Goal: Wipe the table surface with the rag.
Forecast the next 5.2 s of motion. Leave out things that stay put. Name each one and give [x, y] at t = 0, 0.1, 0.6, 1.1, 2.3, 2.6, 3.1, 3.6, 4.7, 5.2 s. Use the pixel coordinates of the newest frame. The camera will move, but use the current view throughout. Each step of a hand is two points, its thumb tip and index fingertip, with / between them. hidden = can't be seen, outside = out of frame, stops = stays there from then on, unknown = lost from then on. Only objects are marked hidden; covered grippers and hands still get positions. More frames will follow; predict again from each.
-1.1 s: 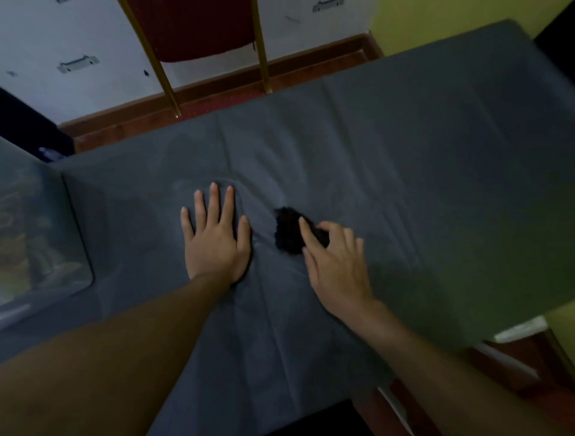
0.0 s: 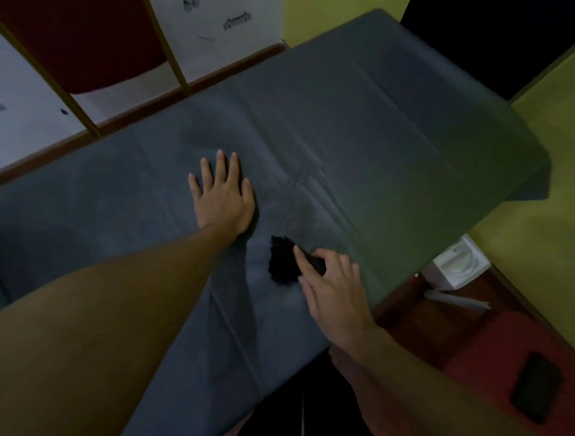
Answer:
black rag: [290, 261] [305, 226] [299, 188] [271, 157] [245, 86] [256, 116] [289, 149] [320, 175] [361, 152] [325, 115]
left hand: [246, 178]/[231, 154] [245, 175]/[229, 153] [244, 174]/[228, 151] [244, 172]/[226, 150] [244, 176]/[225, 151] [244, 176]/[226, 152] [245, 174]/[227, 151] [253, 175]/[238, 152] [279, 144]/[262, 121] [278, 146]/[261, 123]
right hand: [304, 277]/[301, 247] [316, 240]/[317, 211] [310, 200]/[310, 175] [283, 167]/[282, 145] [256, 98]/[249, 76] [270, 124]/[261, 105] [303, 160]/[296, 139] [333, 193]/[327, 168] [364, 171]/[366, 146] [329, 133]/[328, 111]

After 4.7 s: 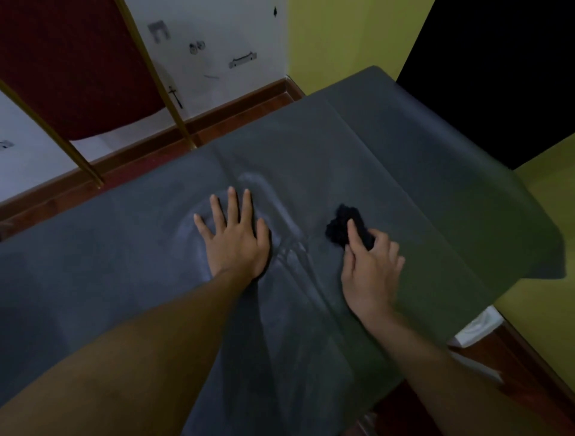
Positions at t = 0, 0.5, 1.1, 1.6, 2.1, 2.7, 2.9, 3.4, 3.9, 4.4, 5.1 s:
black rag: [348, 228] [311, 184] [261, 160] [270, 166] [325, 226] [376, 282] [420, 240] [393, 181] [364, 141] [388, 146] [443, 210]
left hand: [259, 217]/[243, 191] [258, 218]/[243, 192] [258, 218]/[243, 192] [258, 217]/[243, 192] [262, 217]/[248, 193] [315, 217]/[302, 189] [339, 204]/[323, 176] [337, 199]/[323, 172] [335, 201]/[322, 175] [336, 201]/[322, 175] [340, 201]/[326, 174]
right hand: [351, 249]/[353, 221] [315, 204]/[314, 180] [272, 174]/[266, 151] [283, 181]/[275, 159] [337, 247]/[333, 219] [389, 305]/[383, 275] [424, 261]/[429, 235] [396, 196]/[402, 173] [370, 157]/[371, 134] [394, 159]/[395, 139] [449, 231]/[451, 205]

